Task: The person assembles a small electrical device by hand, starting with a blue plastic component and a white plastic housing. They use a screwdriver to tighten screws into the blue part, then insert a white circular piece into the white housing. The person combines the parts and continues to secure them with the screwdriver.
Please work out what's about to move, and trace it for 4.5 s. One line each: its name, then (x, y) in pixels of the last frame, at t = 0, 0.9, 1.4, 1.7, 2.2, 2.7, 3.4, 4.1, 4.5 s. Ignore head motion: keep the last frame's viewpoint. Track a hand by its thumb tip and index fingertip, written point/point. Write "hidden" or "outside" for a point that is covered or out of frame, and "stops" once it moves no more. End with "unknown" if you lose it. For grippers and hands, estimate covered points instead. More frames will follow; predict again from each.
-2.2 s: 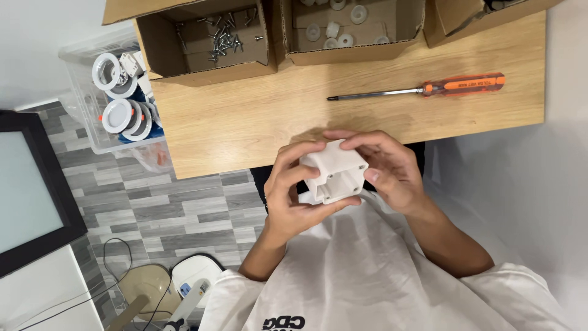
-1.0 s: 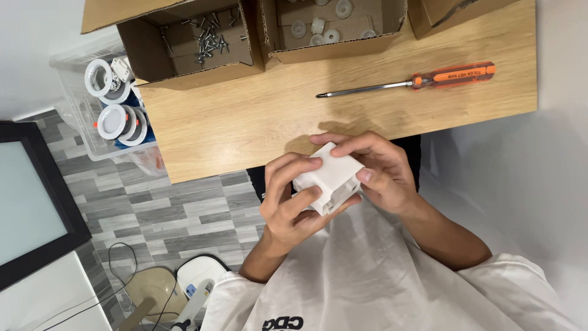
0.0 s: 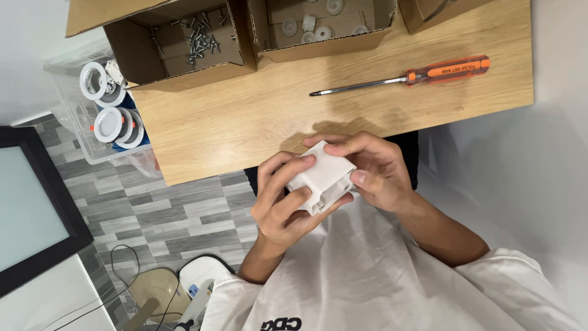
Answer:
right hand: (353, 173)/(328, 149) (347, 175)/(328, 153) (348, 171)/(323, 150) (347, 167)/(321, 147) (346, 166)/(322, 149) (344, 166)/(322, 149) (344, 169)/(321, 150) stops

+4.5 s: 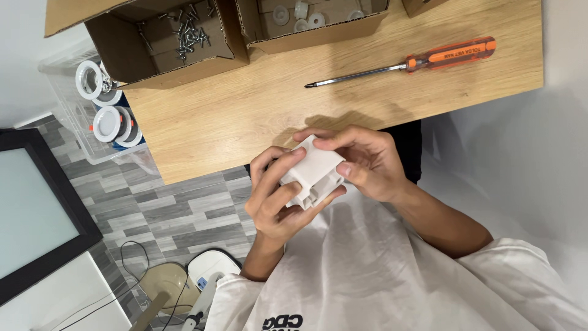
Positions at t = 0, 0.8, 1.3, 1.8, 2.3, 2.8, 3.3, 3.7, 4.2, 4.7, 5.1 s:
left hand: (339, 184)/(299, 186) (338, 184)/(298, 186) (339, 182)/(300, 184) (341, 182)/(302, 183) (339, 181)/(302, 181) (339, 178)/(300, 183) (337, 178)/(298, 193) (336, 177)/(299, 196) (336, 174)/(301, 198) (334, 173)/(298, 196) (334, 180)/(297, 198)
right hand: (337, 168)/(315, 146) (336, 168)/(314, 145) (338, 165)/(317, 144) (339, 162)/(318, 142) (336, 162)/(317, 140) (341, 162)/(312, 138) (334, 161)/(305, 140) (332, 162)/(307, 146) (329, 162)/(308, 153) (329, 163)/(305, 149) (327, 162)/(304, 143)

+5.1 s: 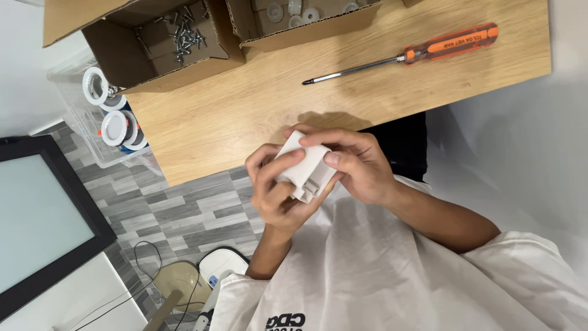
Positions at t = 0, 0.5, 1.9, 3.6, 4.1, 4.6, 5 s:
hollow white plastic housing: (306, 166) (304, 172) (303, 137) hidden hidden hidden hidden
blue and white socket assembly: hidden hidden hidden (96, 123) (96, 123) (96, 123) (166, 85)
left hand: (331, 175)/(295, 194) (337, 189)/(278, 176) (308, 153)/(302, 145) unknown
right hand: (324, 158)/(300, 139) (340, 161)/(305, 131) (311, 157)/(301, 96) unknown

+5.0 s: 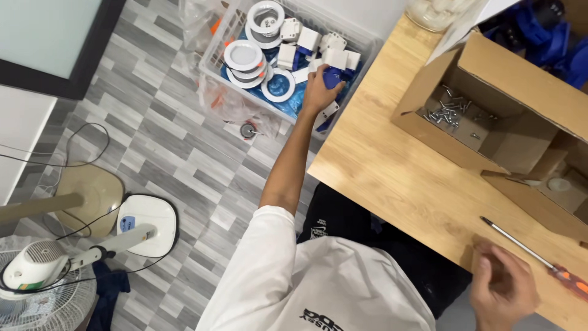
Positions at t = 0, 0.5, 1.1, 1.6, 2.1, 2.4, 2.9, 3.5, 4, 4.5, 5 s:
blue and white socket assembly: (332, 78) (322, 79) (452, 183) (518, 286) (495, 268) (496, 262) (500, 268) (512, 276) (503, 277) (499, 268) (500, 267)
round white plastic cap: hidden hidden (458, 175) (515, 279) (497, 265) (495, 262) hidden hidden hidden hidden hidden
left hand: (344, 82)/(328, 67) (330, 76)/(317, 68) (433, 178)/(438, 151) (525, 305)/(554, 290) (516, 287)/(530, 280) (516, 289)/(536, 270) (528, 287)/(554, 285) (529, 280)/(550, 302) (544, 303)/(548, 303) (536, 302)/(544, 284) (539, 298)/(546, 282)
right hand: (486, 255)/(494, 249) (488, 244)/(496, 238) (490, 280)/(520, 263) (487, 280)/(535, 266) (468, 266)/(511, 253) (470, 262)/(509, 249) (475, 262)/(509, 250) (485, 271)/(518, 253) (472, 261)/(507, 248) (470, 266)/(502, 248) (471, 265)/(502, 248)

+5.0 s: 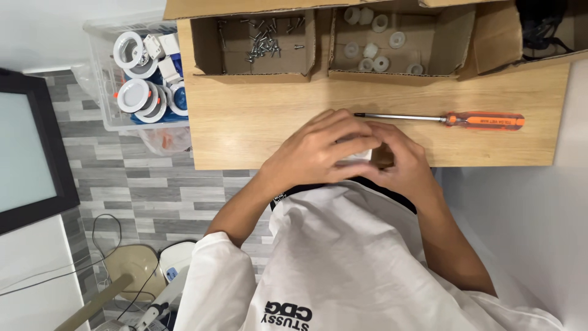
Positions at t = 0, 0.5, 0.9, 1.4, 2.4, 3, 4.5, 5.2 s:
blue and white socket assembly: (356, 154) (349, 150) (350, 152) (350, 150) (351, 150) (349, 156) (327, 130) (328, 130)
round white plastic cap: hidden (357, 147) (344, 121) (348, 81) (354, 76) (346, 38) stops
orange-handled screwdriver: (440, 119) (440, 119) (440, 119) (440, 119) (440, 119) (440, 119) (437, 154) (434, 156)
left hand: (377, 165)/(379, 146) (373, 168)/(374, 142) (354, 147)/(354, 106) (353, 100)/(356, 58) (380, 85)/(346, 94) (380, 168)/(379, 168) (347, 148)/(333, 118) (349, 149)/(334, 119)
right hand: (349, 164)/(366, 132) (347, 162)/(365, 134) (347, 164)/(366, 133) (349, 166)/(365, 130) (350, 167)/(366, 130) (358, 172)/(379, 136) (485, 163)/(491, 154) (486, 163)/(479, 153)

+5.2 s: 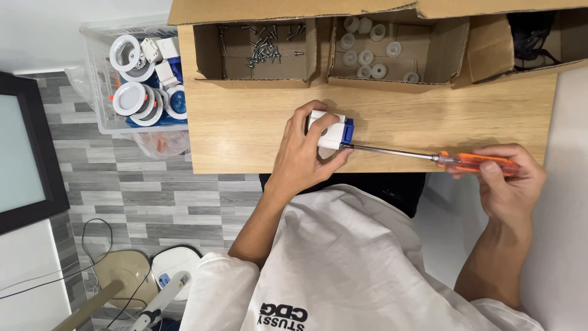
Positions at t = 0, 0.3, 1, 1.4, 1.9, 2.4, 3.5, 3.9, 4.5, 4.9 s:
right hand: (484, 164)/(478, 154) (474, 163)/(463, 166) (474, 160)/(457, 158) (452, 181)/(470, 162) (454, 175)/(467, 162) (456, 174)/(462, 162) (463, 159)/(458, 162) (453, 173)/(470, 160) (458, 176)/(471, 164) (465, 170)/(468, 161)

